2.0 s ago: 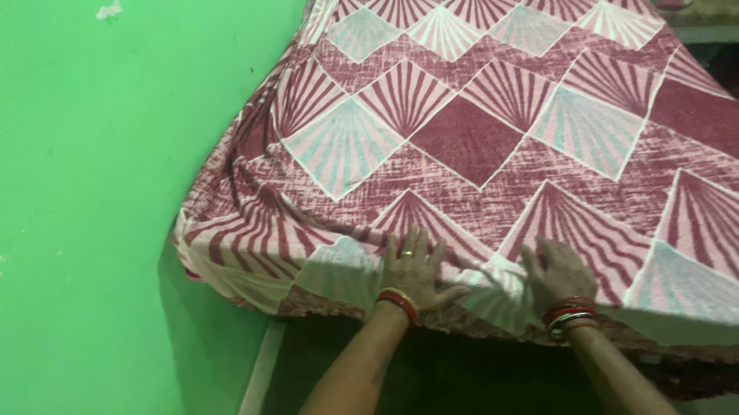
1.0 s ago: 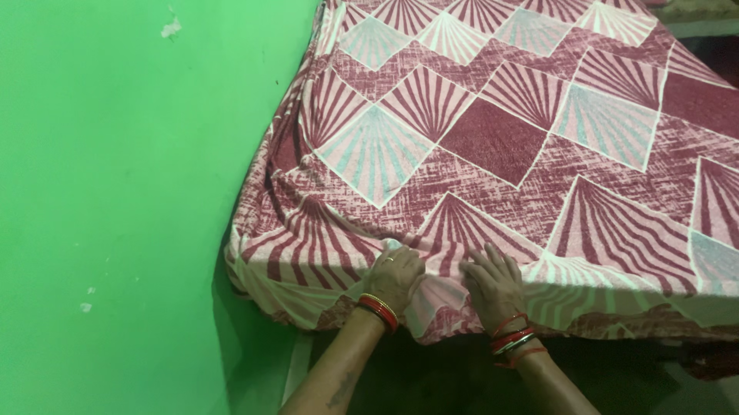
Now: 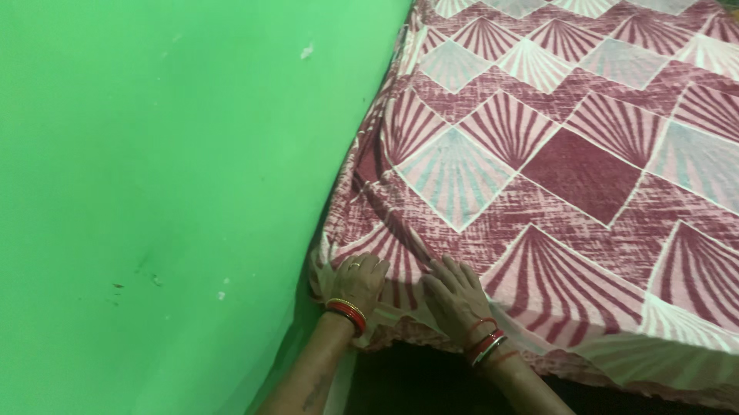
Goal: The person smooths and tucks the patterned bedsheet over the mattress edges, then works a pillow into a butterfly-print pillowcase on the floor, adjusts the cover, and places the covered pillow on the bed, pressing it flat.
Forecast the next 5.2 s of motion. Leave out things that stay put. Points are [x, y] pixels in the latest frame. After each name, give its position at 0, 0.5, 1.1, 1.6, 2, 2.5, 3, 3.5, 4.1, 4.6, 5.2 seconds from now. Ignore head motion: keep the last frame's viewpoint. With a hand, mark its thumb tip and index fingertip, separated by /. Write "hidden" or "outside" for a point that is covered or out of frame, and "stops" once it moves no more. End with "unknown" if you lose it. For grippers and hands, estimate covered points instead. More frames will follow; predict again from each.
maroon and pink patterned bedsheet: [560, 133] [539, 131] [521, 120] [520, 119] [539, 112] [540, 117] [520, 101] [518, 111] [525, 108] [515, 113] [477, 119]
left hand: [379, 275]/[383, 266] [337, 289]/[335, 280] [324, 242]/[320, 237] [334, 240]/[332, 227] [347, 223]/[341, 213] [348, 214]/[347, 214] [359, 197]/[355, 195] [361, 173]/[357, 172] [383, 144]/[382, 145] [384, 162]/[374, 151] [383, 175]/[376, 154]
right hand: [428, 294]/[427, 276] [367, 306]/[360, 296] [333, 273]/[329, 242] [319, 284]/[320, 268] [353, 260]/[356, 248] [379, 231]/[383, 213] [353, 229]/[345, 203] [381, 191]/[386, 168] [359, 195]/[356, 184] [400, 157]/[408, 143] [376, 164]/[374, 152]

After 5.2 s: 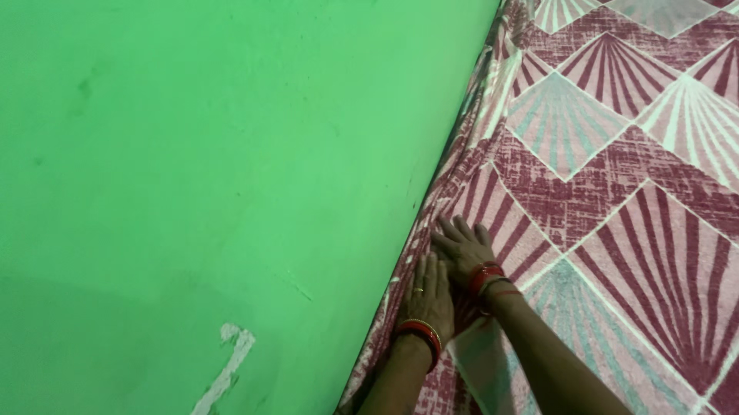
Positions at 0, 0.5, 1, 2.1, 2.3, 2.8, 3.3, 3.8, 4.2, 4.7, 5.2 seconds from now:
maroon and pink patterned bedsheet: [647, 225] [609, 253] [582, 252] [605, 211] [613, 213] [718, 233] [716, 265] [711, 273] [716, 275] [717, 271] outside
left hand: [448, 293]/[439, 255] [436, 287]/[427, 253] [436, 286]/[415, 246] [459, 291]/[444, 248] [458, 292]/[445, 250] [472, 294]/[456, 251] outside/[617, 384] outside outside outside outside
right hand: [436, 255]/[434, 229] [440, 253]/[439, 230] [429, 244]/[419, 226] [459, 205]/[460, 195] [460, 194]/[464, 173] [581, 291]/[606, 273] outside outside outside outside outside

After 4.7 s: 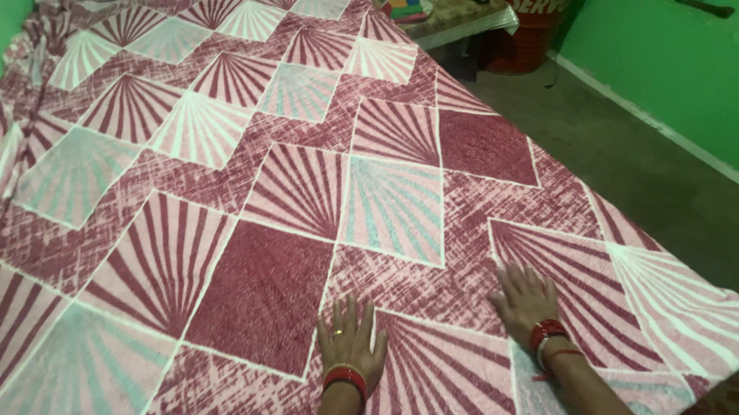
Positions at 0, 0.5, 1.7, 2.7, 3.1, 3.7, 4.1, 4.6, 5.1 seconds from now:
maroon and pink patterned bedsheet: [266, 219] [304, 201] [258, 187] stops
left hand: [383, 333]/[367, 302] [393, 332]/[378, 299] [400, 343]/[382, 311] outside outside outside outside outside outside
right hand: [489, 294]/[497, 266] [503, 292]/[512, 263] [543, 306]/[541, 290] [569, 386]/[571, 328] outside/[628, 383] outside outside outside outside

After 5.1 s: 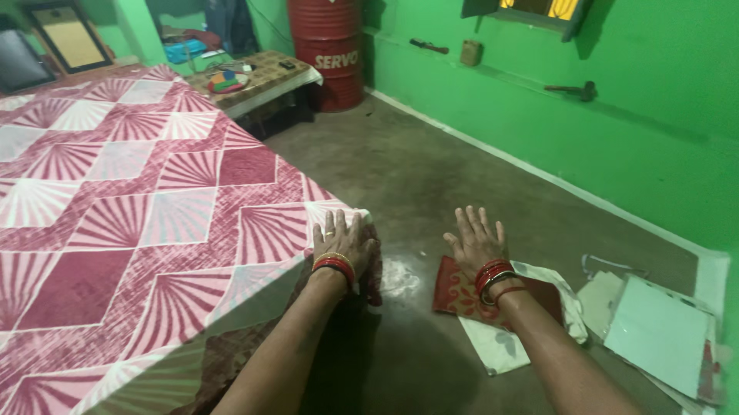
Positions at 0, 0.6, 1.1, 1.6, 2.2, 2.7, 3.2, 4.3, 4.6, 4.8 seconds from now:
left hand: [372, 243]/[355, 214] [465, 236]/[457, 207] [481, 205]/[479, 182] [511, 193]/[506, 171] [521, 205]/[505, 183] [530, 235]/[509, 211] [541, 255]/[516, 229] [471, 289]/[458, 271] [465, 299]/[455, 282] [469, 305]/[459, 287]
right hand: [448, 236]/[461, 209] [505, 246]/[516, 225] [524, 220]/[537, 204] [554, 203]/[563, 185] [564, 205]/[567, 183] [572, 229]/[573, 205] [575, 239]/[571, 213] [504, 264]/[501, 245] [494, 280]/[491, 261] [494, 286]/[490, 269]

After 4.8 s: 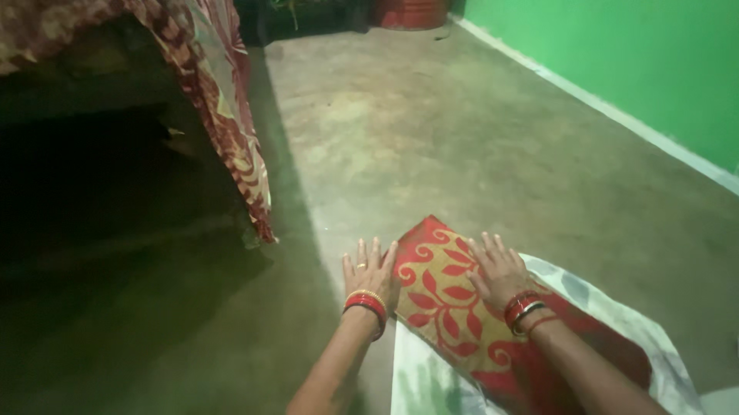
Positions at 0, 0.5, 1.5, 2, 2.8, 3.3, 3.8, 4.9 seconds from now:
red and gold leaf-print pillow: [502, 329] [502, 329] [502, 329] [494, 324] [403, 332] [388, 333] [382, 324] [352, 327]
white butterfly-print pillowcase: [450, 386] [450, 386] [450, 386] [450, 386] [556, 368] [553, 377] [549, 378] [589, 380]
left hand: [394, 279]/[391, 242] [419, 282]/[419, 248] [494, 369]/[522, 351] [496, 349]/[500, 342] [460, 366]/[438, 321] [452, 368]/[454, 338] [410, 321]/[409, 310] [435, 365]/[433, 352]
right hand: [469, 273]/[471, 238] [481, 278]/[485, 241] [513, 316]/[520, 287] [505, 317]/[508, 296] [472, 338]/[470, 313] [495, 358]/[494, 360] [525, 342]/[526, 347] outside

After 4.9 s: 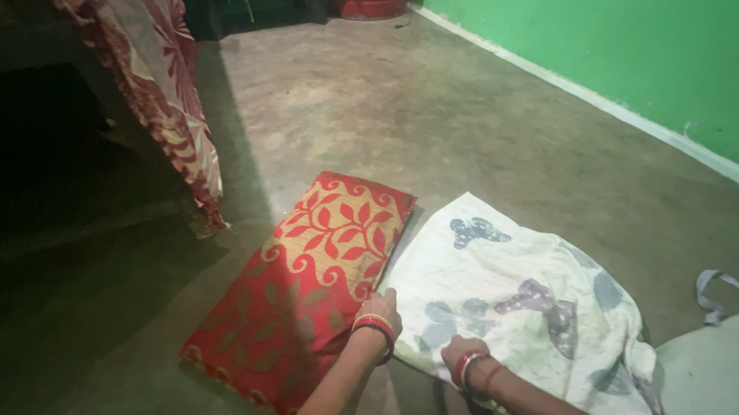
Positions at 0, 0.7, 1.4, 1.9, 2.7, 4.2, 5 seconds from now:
white butterfly-print pillowcase: [520, 302] [525, 298] [493, 275] [477, 252] [480, 256] [470, 301] [494, 245]
left hand: [387, 314]/[387, 303] [420, 300]/[387, 271] [424, 315]/[419, 314] [389, 250]/[409, 243] [413, 287]/[411, 276] [429, 290]/[424, 283] [441, 180]/[415, 151]
right hand: [454, 374]/[453, 362] [457, 269]/[457, 269] [528, 154]/[512, 154] [455, 301]/[458, 248] [508, 200]/[498, 207] [520, 299]/[531, 312] [595, 226]/[608, 221]

